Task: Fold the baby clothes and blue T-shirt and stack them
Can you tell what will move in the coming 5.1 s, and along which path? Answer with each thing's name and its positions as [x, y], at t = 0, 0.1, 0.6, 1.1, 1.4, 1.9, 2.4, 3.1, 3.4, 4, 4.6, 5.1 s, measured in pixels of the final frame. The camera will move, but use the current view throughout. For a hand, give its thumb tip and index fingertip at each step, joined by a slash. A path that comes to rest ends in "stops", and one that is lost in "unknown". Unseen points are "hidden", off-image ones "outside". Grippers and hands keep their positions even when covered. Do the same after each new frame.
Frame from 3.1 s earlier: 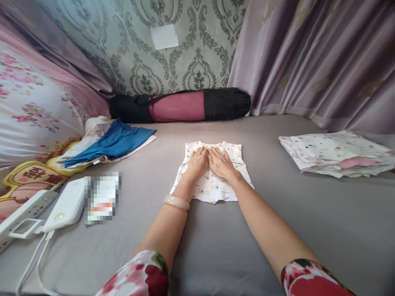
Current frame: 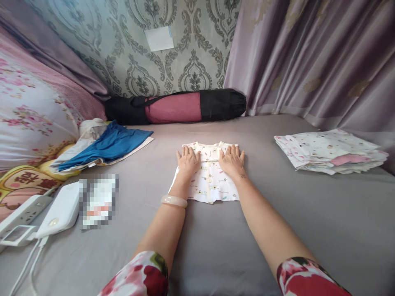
left hand: [198, 152]/[192, 147] [200, 152]/[194, 146] [205, 156]/[200, 149] [204, 185]/[202, 170] [204, 187]/[203, 173] [212, 206]/[212, 194] [208, 201]/[211, 199] [206, 191]/[207, 190] [206, 191]/[208, 190] [207, 193]/[211, 189] [207, 191]/[209, 187] [209, 169]/[200, 171]
right hand: [222, 150]/[229, 146] [220, 151]/[226, 145] [212, 155]/[215, 148] [211, 181]/[213, 167] [211, 182]/[212, 168] [213, 194]/[211, 179] [215, 200]/[214, 199] [217, 195]/[216, 197] [219, 194]/[216, 198] [221, 191]/[217, 193] [253, 192]/[233, 187] [244, 174]/[249, 179]

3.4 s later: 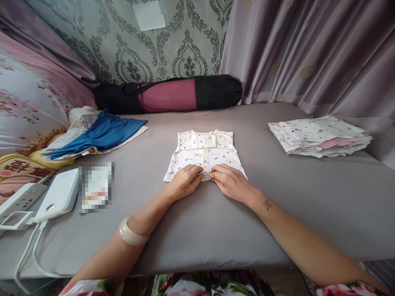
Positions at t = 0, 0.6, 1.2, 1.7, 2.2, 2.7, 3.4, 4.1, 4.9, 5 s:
white patterned baby shirt: [206, 157] [205, 156] [205, 154] [208, 153] [211, 148] [210, 146] [206, 147] stops
left hand: [202, 175]/[203, 174] [202, 177]/[206, 174] [202, 174]/[204, 171] [204, 154]/[195, 156] [203, 139]/[204, 140] [201, 137]/[202, 137] [179, 136]/[175, 143] [178, 140]/[181, 133] [203, 147]/[204, 141] [202, 148]/[202, 141]
right hand: [214, 178]/[211, 182] [216, 175]/[212, 177] [246, 174]/[227, 171] [238, 159]/[243, 163] [237, 143]/[237, 146] [236, 139]/[236, 141] [231, 136]/[230, 136] [212, 143]/[216, 137] [205, 148]/[202, 140] [205, 148]/[202, 140]

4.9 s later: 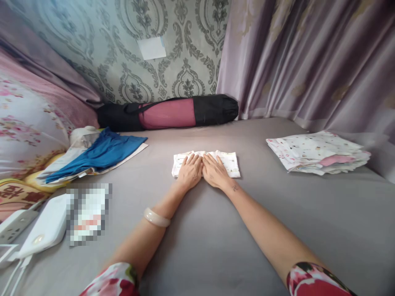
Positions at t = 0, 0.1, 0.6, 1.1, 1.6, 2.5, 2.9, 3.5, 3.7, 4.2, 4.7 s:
left hand: [202, 165]/[203, 158] [201, 166]/[201, 158] [195, 164]/[190, 156] [186, 163]/[181, 156] [188, 162]/[183, 155] [201, 167]/[197, 158] [201, 166]/[197, 158] [203, 168]/[202, 159] [202, 167]/[202, 159] [193, 164]/[192, 159] [178, 165]/[181, 161]
right hand: [204, 166]/[201, 157] [204, 166]/[201, 157] [211, 162]/[214, 154] [224, 159]/[230, 152] [222, 159]/[228, 151] [211, 162]/[215, 154] [212, 162]/[215, 154] [206, 165]/[204, 157] [206, 165]/[204, 156] [199, 169]/[197, 160] [189, 163]/[191, 154]

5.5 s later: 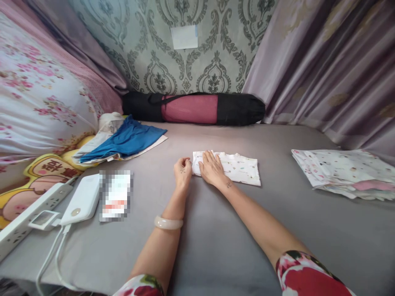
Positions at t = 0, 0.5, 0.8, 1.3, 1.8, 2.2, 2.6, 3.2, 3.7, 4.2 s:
left hand: [187, 161]/[190, 159] [187, 160]/[190, 159] [185, 159]/[188, 157] [186, 159]/[188, 155] [210, 165]/[212, 155] [218, 170]/[218, 162] [219, 165]/[217, 157] [219, 165]/[214, 157] [214, 163]/[208, 154] [210, 160]/[209, 158]
right hand: [200, 162]/[204, 153] [198, 163]/[202, 153] [192, 161]/[195, 152] [193, 162]/[196, 153] [222, 165]/[224, 155] [222, 166]/[221, 158] [230, 164]/[232, 156] [231, 164]/[234, 157] [236, 163]/[241, 156] [239, 163]/[239, 158]

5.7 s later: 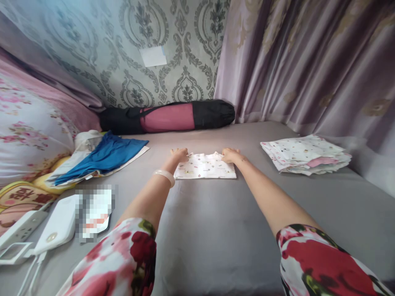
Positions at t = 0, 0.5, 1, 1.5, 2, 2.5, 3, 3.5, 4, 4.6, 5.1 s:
white patterned baby shirt: [205, 166] [206, 165] [205, 157] [207, 154] [206, 165] [205, 170] stops
left hand: [186, 159]/[188, 156] [185, 158]/[187, 157] [185, 147]/[184, 147] [184, 152]/[184, 153] [184, 170]/[185, 169] [180, 182]/[187, 180] [198, 164]/[201, 159] [206, 174]/[204, 162] [205, 173]/[203, 158] [202, 168]/[203, 160] [200, 166]/[200, 159]
right hand: [224, 159]/[221, 156] [225, 156]/[223, 157] [228, 149]/[226, 148] [231, 151]/[227, 152] [231, 165]/[227, 166] [235, 177]/[228, 177] [211, 163]/[207, 160] [208, 169]/[205, 160] [206, 164]/[204, 156] [204, 168]/[202, 159] [207, 166]/[207, 157]

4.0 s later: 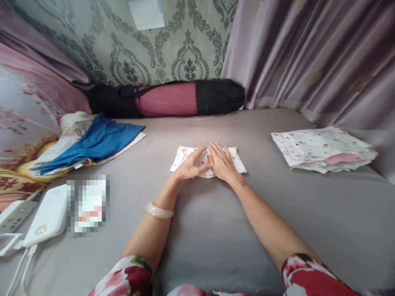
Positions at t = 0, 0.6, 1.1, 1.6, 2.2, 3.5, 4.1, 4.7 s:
left hand: [208, 165]/[206, 149] [204, 159]/[205, 151] [202, 157]/[202, 149] [205, 159]/[203, 151] [200, 158]/[196, 149] [191, 155]/[187, 148] [190, 156]/[185, 148] [201, 158]/[198, 150]
right hand: [209, 156]/[207, 147] [207, 160]/[205, 150] [211, 158]/[210, 148] [210, 159]/[209, 150] [212, 159]/[213, 149] [221, 155]/[224, 147] [226, 155]/[231, 147] [222, 156]/[226, 147]

